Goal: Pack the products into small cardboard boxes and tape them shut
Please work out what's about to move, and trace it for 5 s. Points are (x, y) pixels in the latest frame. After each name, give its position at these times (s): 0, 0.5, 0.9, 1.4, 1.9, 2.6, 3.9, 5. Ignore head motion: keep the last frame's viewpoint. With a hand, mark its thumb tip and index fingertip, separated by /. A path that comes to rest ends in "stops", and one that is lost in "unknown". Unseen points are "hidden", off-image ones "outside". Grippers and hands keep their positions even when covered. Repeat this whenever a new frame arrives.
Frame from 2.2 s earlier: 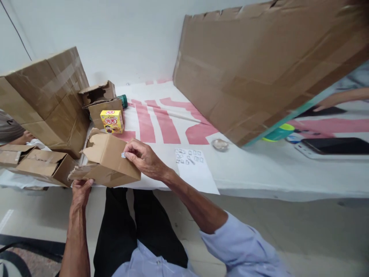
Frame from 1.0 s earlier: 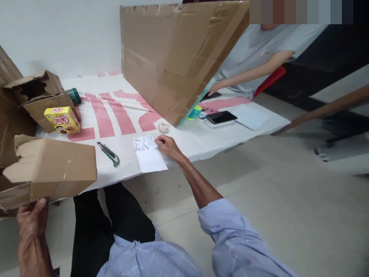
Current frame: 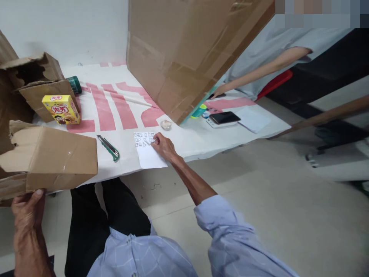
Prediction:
open cardboard box with torn flaps: (52, 160) (50, 162) (51, 162) (67, 159) (71, 159) (70, 160) (70, 159) (80, 160)
left hand: (47, 187)/(34, 181) (48, 188)/(36, 184) (49, 188)/(35, 184) (58, 184)/(50, 179) (61, 184)/(52, 178) (60, 184)/(53, 178) (60, 184)/(52, 178) (64, 179)/(49, 165)
right hand: (153, 144)/(152, 142) (152, 145)/(151, 144) (152, 146)/(152, 145) (154, 141)/(152, 140) (153, 140)/(150, 142) (150, 140)/(149, 141) (155, 144)/(151, 145) (118, 165)/(119, 135)

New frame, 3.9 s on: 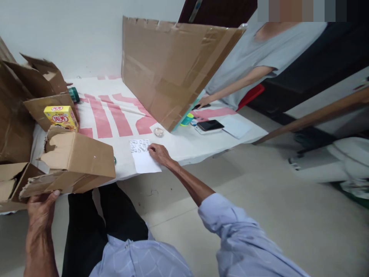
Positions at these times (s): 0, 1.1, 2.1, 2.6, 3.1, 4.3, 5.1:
open cardboard box with torn flaps: (72, 164) (90, 158) (59, 136) hidden hidden (65, 121) (65, 121)
small taped cardboard box: (14, 185) (14, 185) (14, 185) (14, 185) (14, 185) (14, 185) (42, 178)
green utility knife: hidden hidden (103, 156) (106, 152) (107, 149) (103, 170) (103, 170)
left hand: (61, 188)/(52, 184) (65, 183)/(52, 170) (76, 150)/(72, 154) unknown
right hand: (150, 150)/(147, 151) (116, 170)/(117, 142) (107, 162)/(108, 156) (109, 161)/(109, 159) (109, 160)/(109, 158) (145, 172)/(143, 166) (105, 180)/(103, 173)

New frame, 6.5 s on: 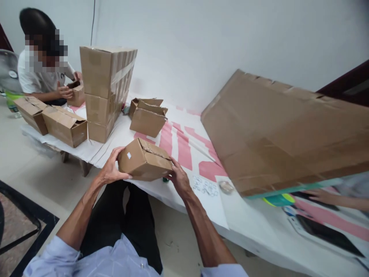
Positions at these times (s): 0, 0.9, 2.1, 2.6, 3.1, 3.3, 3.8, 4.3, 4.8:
small taped cardboard box: (145, 160) (148, 159) (146, 155) (138, 154) (132, 154) (132, 154) (131, 154) (127, 159) (130, 162)
small white sticker: (129, 155) (147, 154) (219, 140) (226, 189) (220, 188) (220, 188) (219, 189) hidden hidden
left hand: (131, 178)/(126, 148) (148, 178)/(143, 148) (140, 172)/(135, 145) unknown
right hand: (171, 165)/(167, 156) (148, 154)/(148, 156) (223, 140)/(218, 145) (226, 190)/(225, 193) (223, 190)/(217, 189) (223, 191)/(217, 190) (222, 191)/(217, 191) (222, 193)/(215, 195) (182, 170)/(178, 168)

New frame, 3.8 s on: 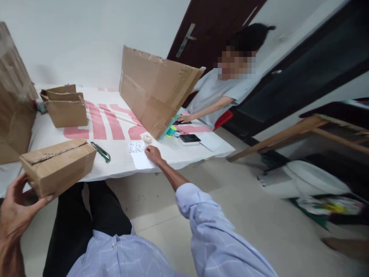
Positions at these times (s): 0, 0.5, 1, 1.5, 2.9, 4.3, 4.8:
small taped cardboard box: (59, 166) (57, 174) (62, 175) (63, 175) (51, 174) (64, 176) (65, 176)
green utility knife: (101, 152) (101, 152) (101, 152) (101, 152) (101, 153) (81, 149) (74, 151)
left hand: (54, 194)/(30, 172) (40, 199)/(12, 175) (43, 199)/(24, 176) (44, 198)/(26, 182) (26, 192)/(20, 171) (47, 189)/(38, 171) (47, 189)/(38, 170)
right hand: (147, 151)/(145, 153) (147, 153)/(145, 156) (111, 154)/(110, 153) (91, 168)/(88, 161) (97, 158)/(98, 154) (84, 147)/(81, 147) (78, 148)/(73, 146)

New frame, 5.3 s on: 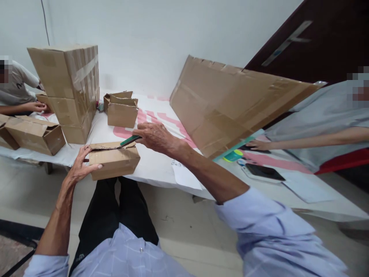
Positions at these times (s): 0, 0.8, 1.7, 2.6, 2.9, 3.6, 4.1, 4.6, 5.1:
small taped cardboard box: (114, 160) (117, 160) (121, 159) (121, 157) (120, 156) (119, 158) (121, 158) (128, 156) (178, 163)
green utility knife: (130, 141) (133, 143) (136, 142) (150, 154) (152, 156) (161, 161) stops
purple tissue pack: hidden hidden hidden hidden hidden (121, 154) (118, 156) (133, 138) (131, 133)
left hand: (102, 166)/(96, 150) (105, 166)/(101, 151) (107, 167)/(103, 151) (104, 165)/(99, 143) (105, 171)/(99, 143) (109, 174)/(99, 144) (108, 174)/(100, 145) (113, 165)/(107, 138) (128, 154)/(111, 116)
right hand: (136, 139)/(134, 138) (140, 141)/(138, 143) (142, 140)/(139, 140) (153, 150)/(149, 147) (126, 159)/(125, 147) (131, 160)/(128, 162) (127, 154)/(126, 154) (143, 126)/(140, 130) (140, 117)/(140, 122)

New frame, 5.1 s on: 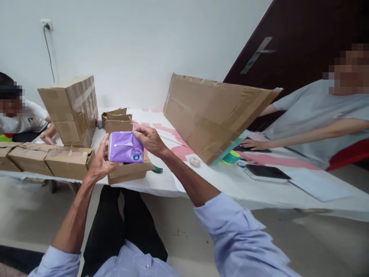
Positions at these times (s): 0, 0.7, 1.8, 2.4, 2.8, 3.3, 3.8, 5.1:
small taped cardboard box: (130, 168) (130, 168) (130, 168) (130, 168) (163, 171) (165, 136) (131, 136) (119, 135)
purple tissue pack: (126, 147) (120, 142) (122, 136) (123, 110) (112, 119) (117, 131) (108, 119) hidden
left hand: (124, 166)/(108, 134) (116, 142)/(111, 139) (119, 141)/(112, 137) (120, 125)/(112, 105) (112, 129)/(103, 116) (114, 136)/(114, 129) (113, 135)/(113, 130) (124, 151)/(126, 146)
right hand: (132, 133)/(134, 137) (124, 164)/(126, 133) (130, 130)/(127, 136) (133, 122)/(133, 104) (164, 157)/(155, 153) (160, 121)/(164, 121) (137, 127)/(135, 125) (133, 155)/(132, 149)

